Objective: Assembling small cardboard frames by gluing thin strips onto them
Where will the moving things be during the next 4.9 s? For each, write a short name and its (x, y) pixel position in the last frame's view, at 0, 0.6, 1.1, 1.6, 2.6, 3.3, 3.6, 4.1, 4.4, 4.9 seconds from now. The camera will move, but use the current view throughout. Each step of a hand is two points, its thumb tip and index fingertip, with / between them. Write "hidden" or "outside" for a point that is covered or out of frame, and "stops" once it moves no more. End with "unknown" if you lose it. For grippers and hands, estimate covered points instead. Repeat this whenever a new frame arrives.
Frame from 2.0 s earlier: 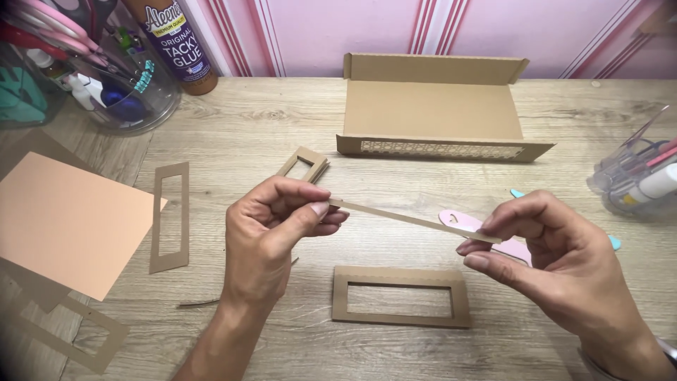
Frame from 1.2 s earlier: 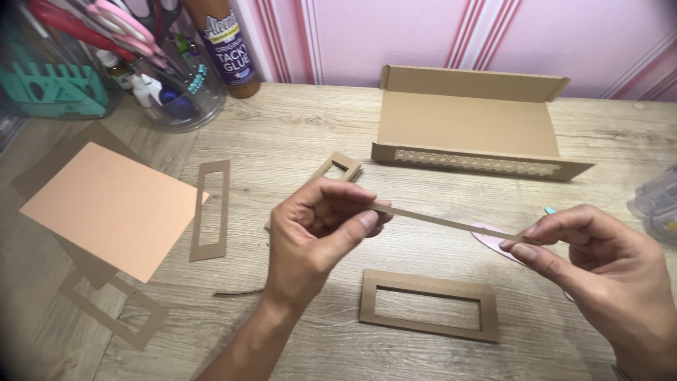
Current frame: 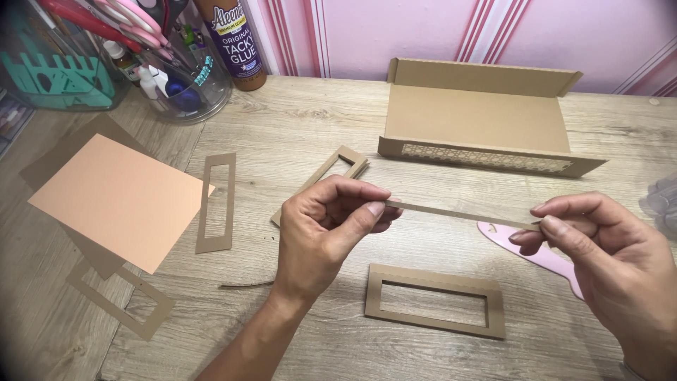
thin cardboard strip: (463, 215) (466, 213) (448, 211) (423, 238) (421, 245) stops
pair of thin cardboard strips: (262, 284) (262, 284) (262, 284) (352, 266) (387, 275) (425, 263) (434, 244) (436, 239) (441, 236) (451, 222)
left hand: (380, 206)/(386, 196) (376, 202)/(380, 189) (306, 206)/(302, 191) (350, 274)/(350, 263) (429, 268)/(429, 263) (419, 232)/(433, 250) (404, 207)/(422, 233) (381, 178)/(414, 228) (393, 206)/(411, 235) (397, 224)/(400, 223)
right hand: (554, 227)/(542, 215) (576, 211)/(528, 215) (533, 226)/(524, 216) (484, 241)/(472, 236) (476, 272)/(462, 230) (497, 247)/(489, 231) (516, 231)/(508, 219) (526, 226)/(521, 213) (533, 219)/(525, 208) (550, 219)/(545, 215)

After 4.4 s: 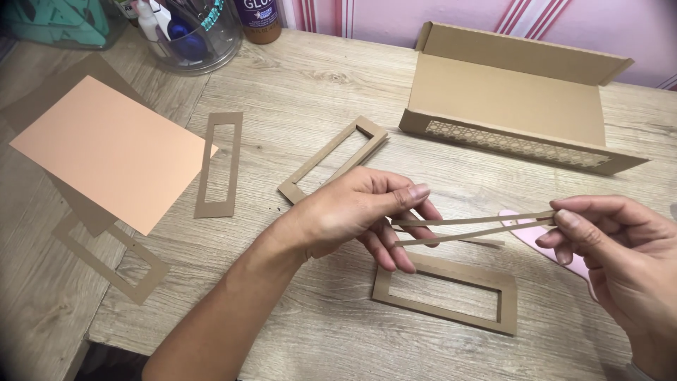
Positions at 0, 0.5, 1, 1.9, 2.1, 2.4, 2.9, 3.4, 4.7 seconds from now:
thin cardboard strip: (446, 236) (446, 236) (446, 236) (446, 236) (446, 236) (446, 236) (446, 236) (446, 236) (469, 252)
pair of thin cardboard strips: (473, 226) (488, 212) (498, 220) (503, 210) (503, 210) (500, 210) (484, 209) (446, 210) (451, 209)
left hand: (426, 189)/(437, 222) (430, 210)/(433, 209) (430, 229)/(435, 223) (427, 205)/(443, 196) (425, 204)/(437, 201) (429, 216)/(431, 200) (421, 215)/(422, 198) (394, 213)/(404, 202) (416, 254)/(429, 249)
right hand: (567, 217)/(558, 204) (586, 219)/(581, 213) (575, 232)/(594, 216) (581, 221)/(605, 212) (575, 219)/(599, 212) (571, 220)/(592, 204) (542, 225)/(546, 203) (500, 252)/(505, 236) (516, 236)/(514, 212)

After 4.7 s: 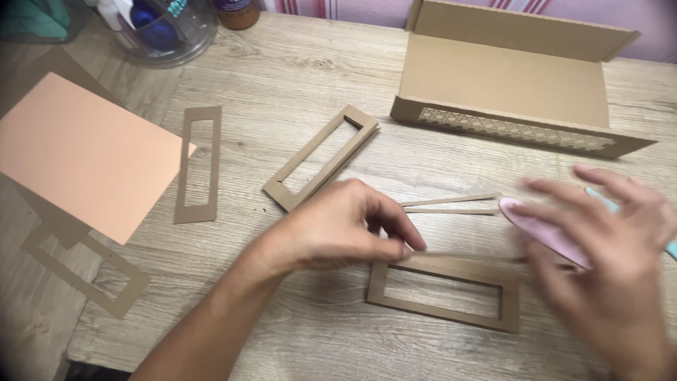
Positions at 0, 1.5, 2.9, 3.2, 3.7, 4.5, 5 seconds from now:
thin cardboard strip: (465, 256) (462, 285) (487, 244) (490, 270) (471, 307) (511, 300) (480, 259)
left hand: (409, 255)/(424, 248) (455, 286)/(454, 275) (418, 252)/(420, 225) (463, 276)/(453, 241) (478, 279)/(471, 242) (466, 244)/(449, 222) (478, 249)/(474, 252)
right hand: (516, 231)/(514, 206) (470, 283)/(463, 293) (559, 264)/(579, 249) (521, 267)/(508, 261) (476, 285)/(470, 238) (490, 276)/(472, 259) (481, 264)/(485, 249)

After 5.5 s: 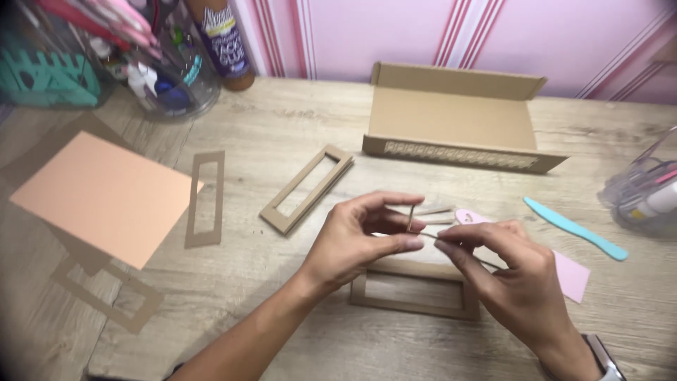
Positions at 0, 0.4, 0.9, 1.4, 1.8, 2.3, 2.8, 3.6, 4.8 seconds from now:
thin cardboard strip: (439, 239) (433, 240) (425, 252) (413, 245) (421, 239) (414, 275) (416, 284) (416, 290) (416, 294)
small white glue bottle with yellow tip: (658, 202) (658, 202) (658, 202) outside (520, 229) (500, 249) (501, 248) (503, 246) (500, 232)
left hand: (421, 250)/(422, 200) (414, 236)/(414, 221) (415, 233)/(415, 222) (427, 248)/(427, 228) (430, 251)/(430, 242) (431, 275)/(432, 257) (433, 282)/(437, 265) (435, 291)/(439, 274) (437, 294)/(439, 280)
right hand: (441, 250)/(443, 239) (448, 258)/(441, 249) (471, 234)/(478, 224) (662, 176)/outside (501, 234)/(504, 210) (480, 255)/(488, 232) (483, 260)/(486, 233) (486, 255)/(489, 233) (486, 241)/(487, 218)

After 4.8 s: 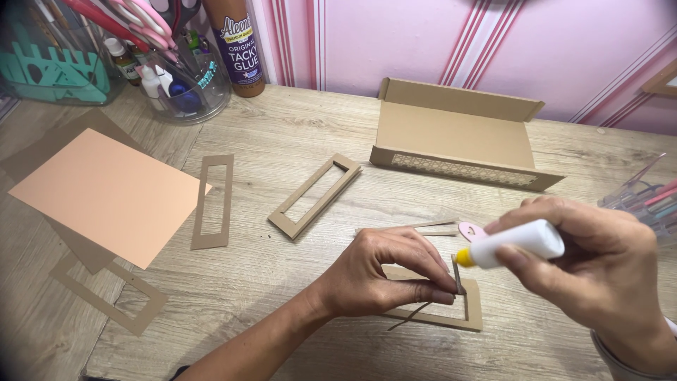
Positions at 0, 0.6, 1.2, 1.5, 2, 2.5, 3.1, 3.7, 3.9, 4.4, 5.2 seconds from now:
thin cardboard strip: (432, 302) (432, 303) (432, 295) (436, 287) (439, 282) (442, 282) (438, 272) (434, 264) (434, 262) (434, 262) (430, 254)
small white glue bottle with yellow tip: (512, 244) (509, 249) (582, 256) (509, 302) (495, 279) (495, 286) (488, 300) (482, 305) (481, 302) (484, 302) (476, 318)
left hand: (451, 302)/(454, 288) (451, 302)/(454, 290) (440, 283)/(446, 266) (439, 270)/(443, 258) (435, 261)/(439, 250) (433, 261)/(437, 252) (432, 254)/(435, 247) (427, 242)/(430, 235) (427, 242)/(430, 236) (427, 241)/(430, 235) (422, 237)/(424, 228)
right hand: (500, 252)/(500, 230) (495, 255)/(496, 237) (580, 266)/(565, 241) (494, 293)/(510, 267) (491, 271)/(503, 255) (484, 276)/(501, 260) (471, 291)/(483, 271) (471, 300)/(477, 282) (469, 299)/(478, 277) (469, 295)/(481, 276) (460, 319)/(470, 292)

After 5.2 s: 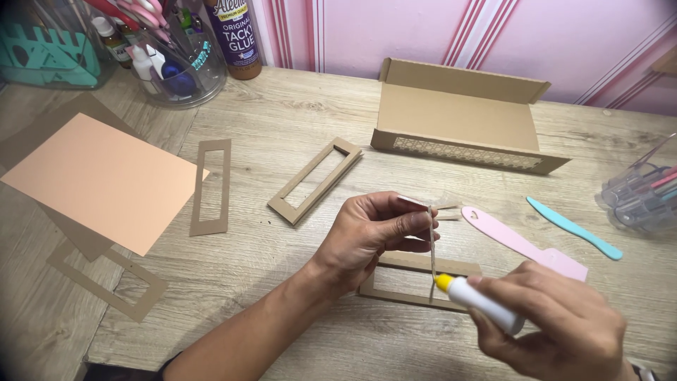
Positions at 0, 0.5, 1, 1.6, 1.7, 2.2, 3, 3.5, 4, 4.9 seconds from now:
thin cardboard strip: (433, 239) (431, 240) (431, 239) (430, 237) (430, 237) (428, 234) (428, 236) (425, 240) (436, 241) (469, 289)
small white glue bottle with yellow tip: (481, 303) (483, 306) (481, 302) (477, 315) (476, 319) (477, 318) (479, 325) outside (656, 202) (656, 202)
left hand: (425, 222)/(427, 212) (424, 220)/(426, 211) (424, 219)/(428, 211) (422, 215)/(426, 206) (421, 215)/(424, 206) (418, 213)/(422, 204) (419, 213)/(424, 204) (415, 217)/(417, 208) (426, 222)/(424, 213) (459, 268)/(456, 265)
right hand: (464, 304)/(474, 276) (467, 302)/(480, 277) (472, 300)/(480, 276) (467, 303)/(475, 290) (473, 305)/(474, 292) (472, 304)/(476, 293) (472, 313)/(474, 299) outside (655, 185)/(644, 193) (480, 286)/(467, 299)

